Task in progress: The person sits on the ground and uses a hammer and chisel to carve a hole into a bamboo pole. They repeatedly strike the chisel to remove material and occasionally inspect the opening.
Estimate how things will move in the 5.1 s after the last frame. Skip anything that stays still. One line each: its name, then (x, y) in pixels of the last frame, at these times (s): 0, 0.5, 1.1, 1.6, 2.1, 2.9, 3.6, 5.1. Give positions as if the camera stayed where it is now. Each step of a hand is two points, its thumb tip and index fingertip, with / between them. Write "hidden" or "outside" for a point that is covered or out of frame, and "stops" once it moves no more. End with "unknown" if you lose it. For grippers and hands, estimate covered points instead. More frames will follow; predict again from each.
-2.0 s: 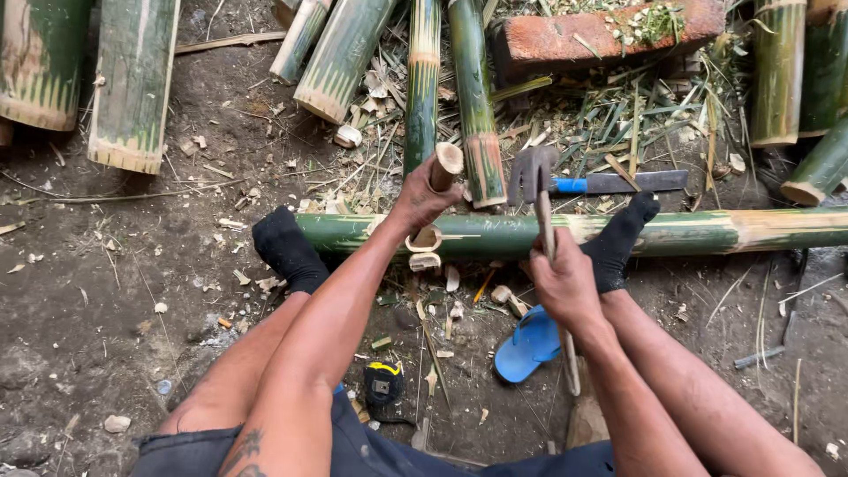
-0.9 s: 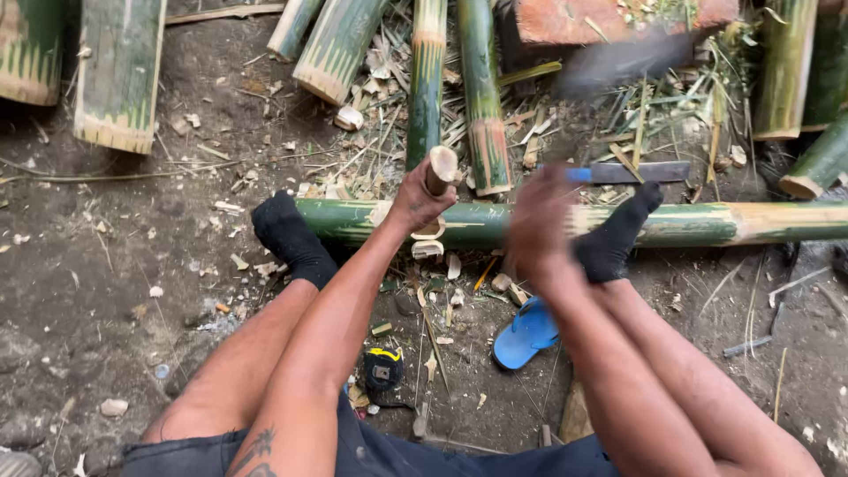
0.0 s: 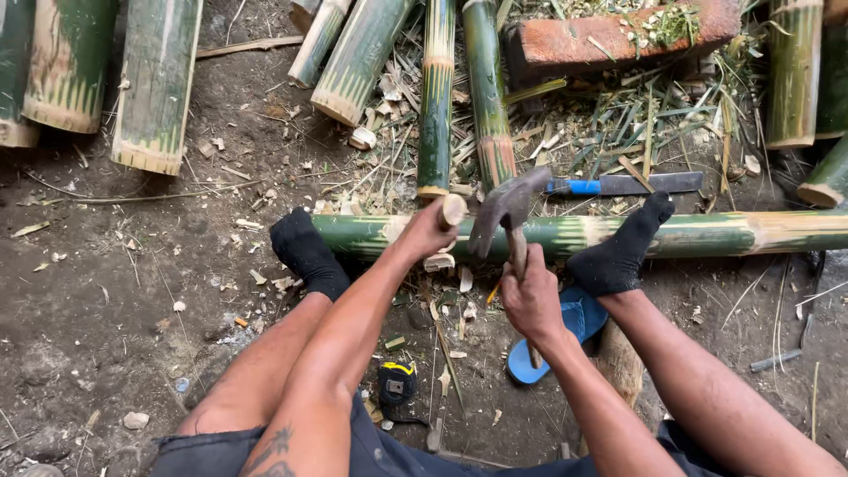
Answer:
claw hammer with wooden handle: (514, 236) (520, 235) (497, 195) (463, 195) (515, 155) (514, 237) (501, 124) (510, 201)
chisel with wooden handle: (445, 219) (443, 192) (416, 207) (405, 233) (419, 225) (433, 164) (450, 174) (398, 205)
left hand: (465, 230)/(462, 202) (473, 200)/(454, 155) (438, 212)/(422, 185) (440, 228)/(421, 203) (443, 223)/(424, 200) (459, 164)/(426, 141) (471, 172)/(451, 160) (427, 193)/(394, 187)
right hand: (508, 266)/(515, 253) (518, 266)/(525, 254) (499, 241)/(505, 223) (474, 243)/(483, 221) (501, 222)/(513, 208) (518, 272)/(521, 262) (512, 186)/(521, 163) (519, 238)/(524, 226)

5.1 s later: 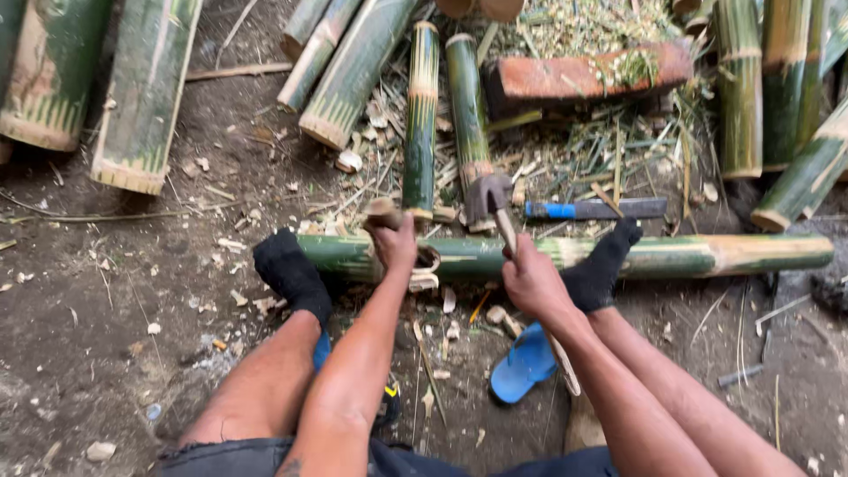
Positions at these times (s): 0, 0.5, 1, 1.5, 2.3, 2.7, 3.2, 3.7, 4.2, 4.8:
claw hammer with wooden handle: (501, 223) (519, 236) (504, 200) (510, 199) (470, 199) (474, 235) (511, 262) (523, 229) (493, 206) (481, 210)
chisel with wooden handle: (390, 227) (412, 212) (433, 229) (440, 236) (441, 242) (439, 250) (408, 214) (436, 223) (434, 235) (438, 237)
left hand: (418, 214)/(385, 209) (432, 202)/(425, 195) (455, 220)/(447, 206) (462, 228)/(451, 199) (462, 239)/(456, 219) (458, 243)/(444, 213) (429, 199)/(416, 190) (458, 214)/(448, 201) (460, 224)/(451, 203) (457, 237)/(454, 220)
right hand: (510, 259)/(515, 247) (523, 276)/(526, 266) (514, 256)/(524, 240) (512, 250)/(522, 238) (508, 253)/(517, 234) (495, 271)/(498, 252) (518, 298)/(520, 291) (530, 278)/(535, 266) (507, 260)/(520, 246) (505, 258)/(510, 239)

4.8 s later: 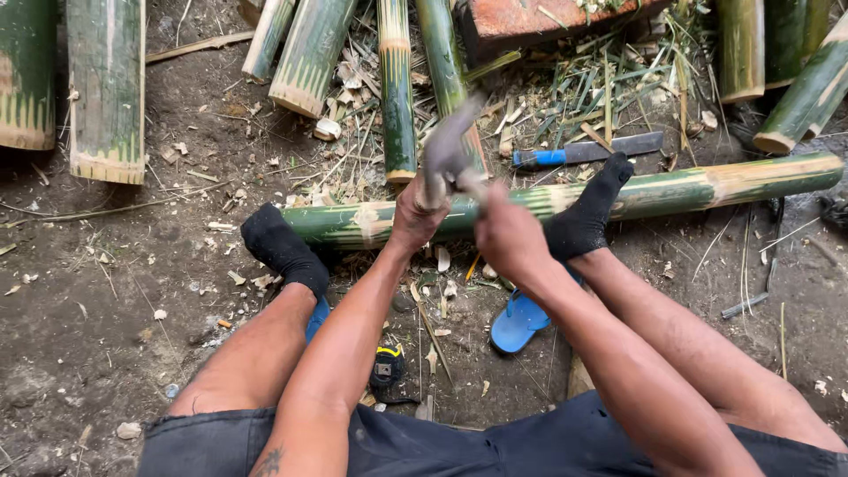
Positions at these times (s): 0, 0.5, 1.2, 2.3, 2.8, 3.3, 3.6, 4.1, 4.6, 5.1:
claw hammer with wooden handle: (461, 170) (480, 162) (489, 208) (454, 197) (452, 187) (484, 188) (481, 188) (466, 176) (429, 150) (372, 156)
chisel with wooden handle: (425, 204) (423, 209) (422, 181) (423, 222) (404, 194) (377, 192) (382, 146) (376, 182) (371, 182) (373, 190)
left hand: (445, 202)/(440, 185) (440, 213)/(437, 191) (451, 174)/(431, 158) (449, 209)/(446, 192) (425, 187)/(407, 175) (403, 178)/(377, 176) (403, 149)/(392, 142) (398, 172)/(376, 160) (392, 169)/(375, 161) (396, 182)/(369, 169)
right hand: (488, 216)/(492, 197) (486, 215)/(489, 192) (503, 252)/(506, 240) (483, 234)/(491, 215) (475, 233)/(485, 216) (489, 228)/(495, 217) (489, 233)/(493, 219) (478, 220)/(481, 209) (451, 198)/(453, 185) (415, 196)/(424, 180)

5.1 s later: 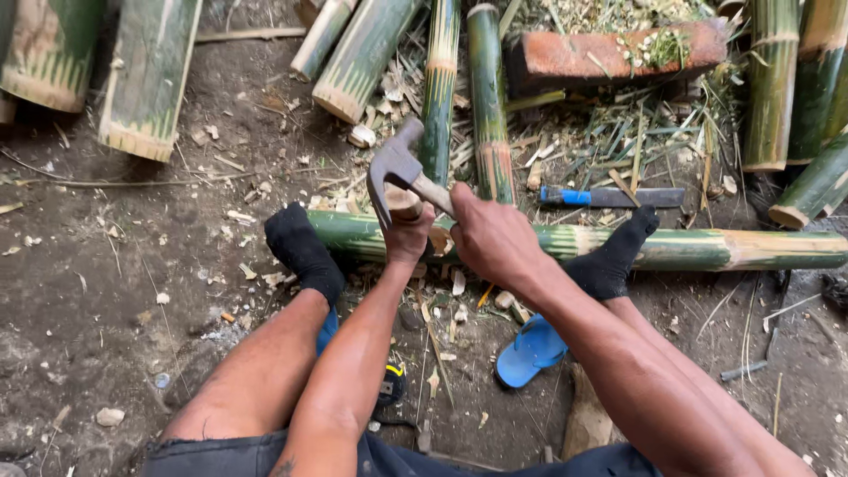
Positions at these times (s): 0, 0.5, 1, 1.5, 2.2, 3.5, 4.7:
claw hammer with wooden handle: (421, 186) (440, 217) (471, 237) (481, 258) (535, 248) (489, 174) (474, 287)
chisel with wooden handle: (407, 215) (424, 238) (443, 252) (448, 259) (456, 203) (445, 239) (441, 285)
left hand: (430, 210)/(406, 194) (449, 222)/(436, 207) (472, 245)/(464, 225) (474, 256)/(470, 227) (490, 207)/(472, 181) (471, 235)/(463, 223) (456, 294)/(451, 270)
right hand: (458, 230)/(468, 215) (473, 239)/(475, 215) (500, 268)/(506, 253) (498, 289)/(507, 273) (532, 288)/(535, 282) (521, 239)/(531, 223) (499, 314)/(506, 305)

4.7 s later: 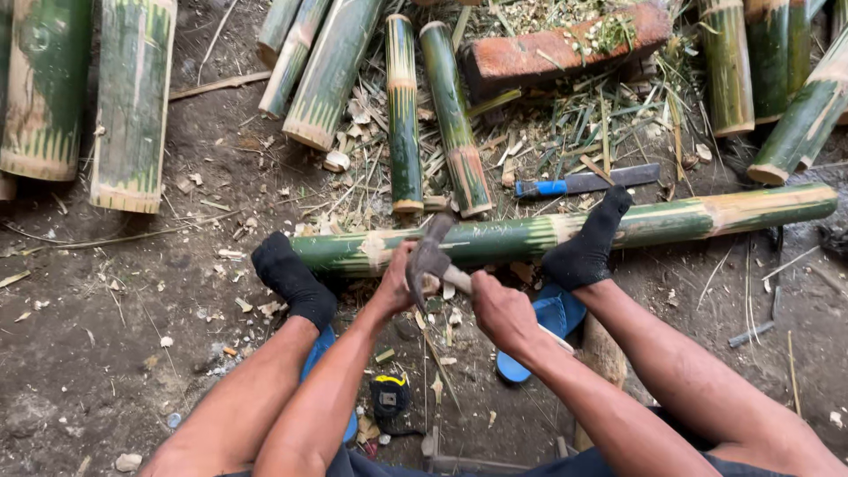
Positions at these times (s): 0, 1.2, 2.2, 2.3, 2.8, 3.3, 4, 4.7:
claw hammer with wooden handle: (448, 273) (483, 323) (454, 248) (473, 261) (465, 306) (432, 316) (417, 265) (485, 246)
chisel with wooden handle: (420, 277) (418, 281) (420, 261) (428, 290) (403, 285) (396, 281) (397, 266) (437, 263)
left hand: (436, 284)/(428, 261) (428, 306)/(432, 277) (444, 287)/(449, 274) (441, 287)/(452, 280) (405, 308)/(422, 286) (399, 298)/(411, 273) (408, 279)/(411, 249) (451, 263)/(440, 240)
right hand: (475, 296)/(480, 287) (479, 328)/(496, 317) (461, 270)/(472, 274) (479, 269)/(485, 274) (468, 316)/(489, 311) (437, 334)/(467, 322) (421, 281)/(450, 281) (489, 261)/(501, 267)

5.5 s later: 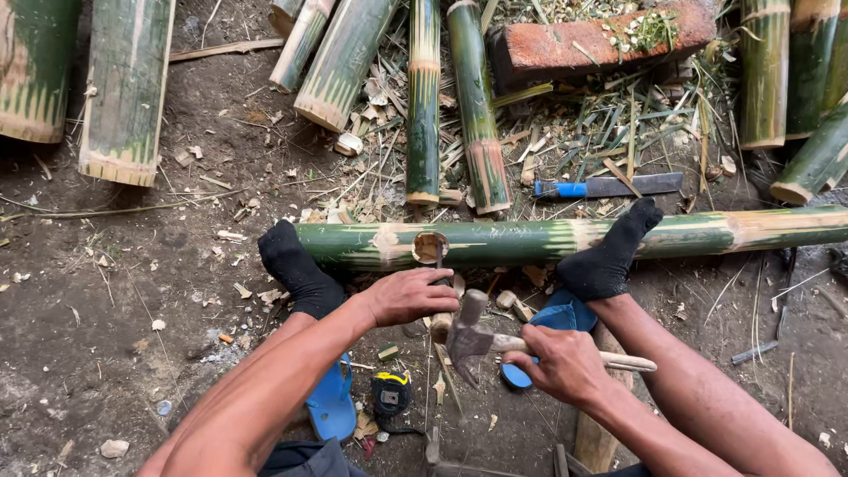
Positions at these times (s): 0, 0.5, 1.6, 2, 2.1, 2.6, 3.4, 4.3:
claw hammer with wooden handle: (498, 342) (475, 361) (438, 407) (448, 397) (455, 300) (432, 359) (442, 322) (498, 284)
chisel with wooden handle: (440, 302) (440, 298) (431, 284) (432, 277) (424, 271) (432, 289) (435, 269) (442, 307)
left hand: (437, 307)/(456, 303) (428, 305)/(451, 301) (430, 306)/(448, 281) (429, 303)/(445, 276) (431, 286)/(446, 267) (434, 311)/(444, 288) (430, 283)/(444, 258) (441, 304)/(456, 300)
right hand: (506, 356)/(537, 350) (487, 373)/(519, 359) (450, 401)/(485, 373) (449, 381)/(478, 363) (455, 336)/(483, 331) (443, 375)/(476, 361) (451, 350)/(484, 338) (511, 303)/(526, 308)

